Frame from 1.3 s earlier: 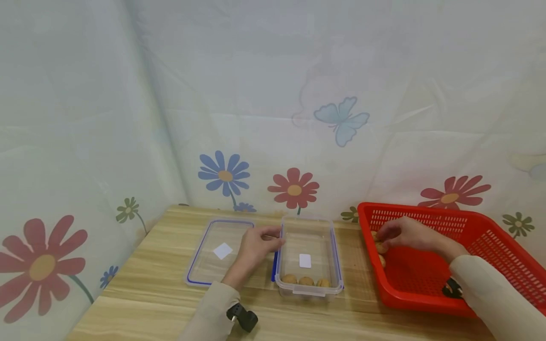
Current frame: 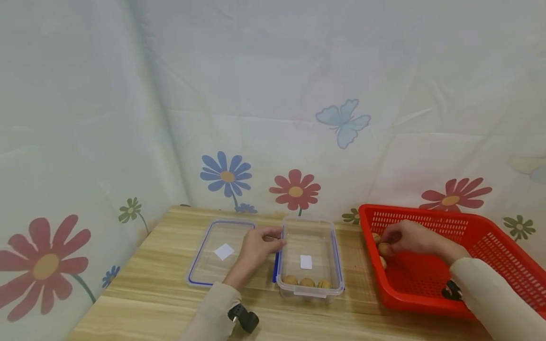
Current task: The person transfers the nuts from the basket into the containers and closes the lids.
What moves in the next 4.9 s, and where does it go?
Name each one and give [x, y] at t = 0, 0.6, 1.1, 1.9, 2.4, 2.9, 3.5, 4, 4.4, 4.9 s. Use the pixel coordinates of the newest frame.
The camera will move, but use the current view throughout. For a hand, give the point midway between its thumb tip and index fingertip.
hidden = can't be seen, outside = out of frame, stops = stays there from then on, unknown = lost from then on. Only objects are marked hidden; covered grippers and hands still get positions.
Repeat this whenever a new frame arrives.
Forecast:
walnut: [385, 249] [384, 228] [367, 218] [325, 229] [313, 238] [301, 252] [294, 265] [293, 268] stops
right hand: [372, 246] [375, 227] [359, 218] [320, 229] [308, 236] [295, 248] [287, 262] [286, 264] [287, 264] [289, 259]

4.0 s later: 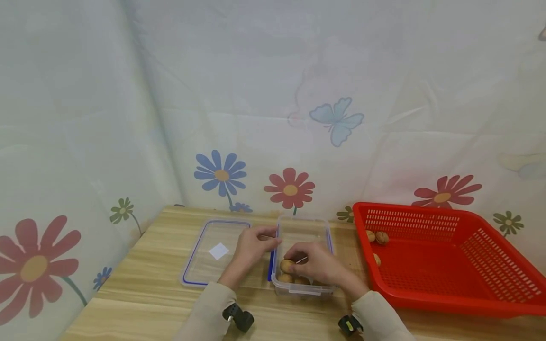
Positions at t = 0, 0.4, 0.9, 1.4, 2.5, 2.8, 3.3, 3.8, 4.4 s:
right hand: [281, 262] [281, 263] [283, 257] [288, 246] [346, 212] [359, 210] [366, 224] [367, 241] [363, 253]

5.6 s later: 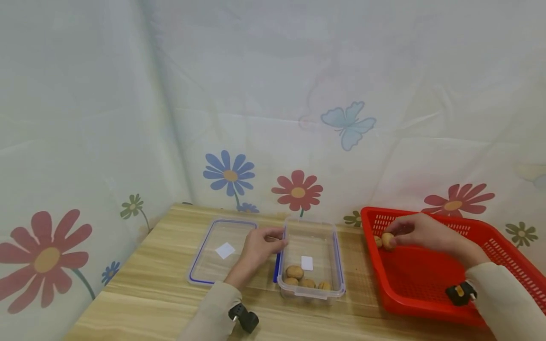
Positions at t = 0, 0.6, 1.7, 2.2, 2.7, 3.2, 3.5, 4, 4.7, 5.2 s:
walnut: [388, 241] [376, 220] [333, 234] [319, 250] [310, 265] [309, 271] stops
right hand: [378, 237] [368, 218] [327, 232] [313, 246] [302, 261] [302, 265] [302, 267] [303, 265] [321, 238] [347, 214]

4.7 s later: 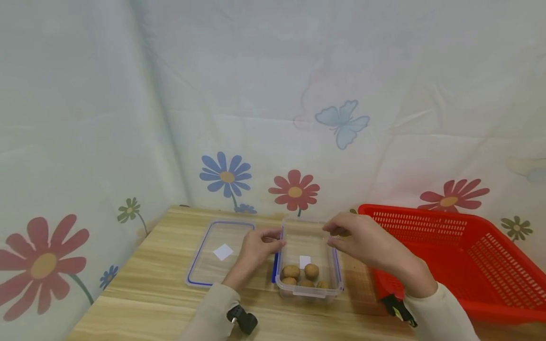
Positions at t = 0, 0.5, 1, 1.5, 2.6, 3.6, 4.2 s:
dark walnut: [387, 241] [387, 241] [387, 241] [387, 241] [387, 240] [390, 241] [387, 215]
right hand: [318, 237] [343, 212] [358, 209] [368, 218] [375, 236] [376, 238] [376, 214]

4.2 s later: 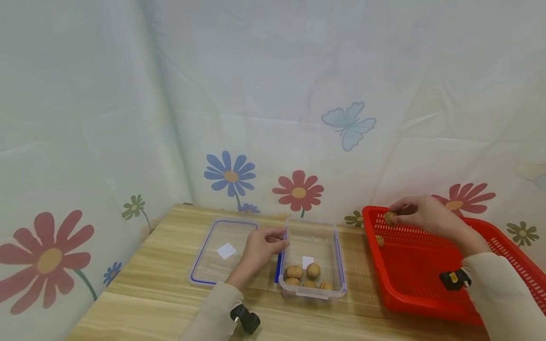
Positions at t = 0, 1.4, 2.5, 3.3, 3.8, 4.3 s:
dark walnut: [391, 218] [341, 230] [324, 259] [327, 267] [324, 245] [324, 245]
right hand: [380, 217] [335, 228] [317, 255] [317, 260] [324, 242] [346, 214]

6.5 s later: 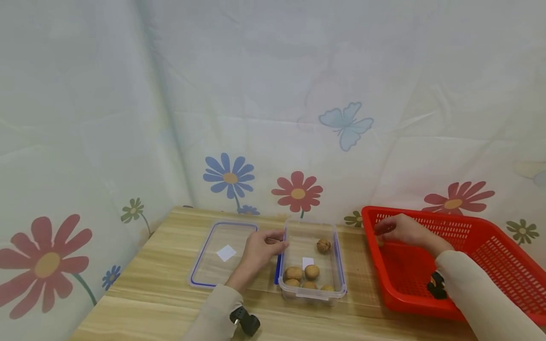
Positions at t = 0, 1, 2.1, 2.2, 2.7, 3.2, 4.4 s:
walnut: [380, 241] [381, 244] [380, 216] [377, 217] [359, 226] [337, 251] [325, 270]
right hand: [367, 234] [370, 243] [370, 215] [368, 214] [353, 224] [330, 246] [317, 267]

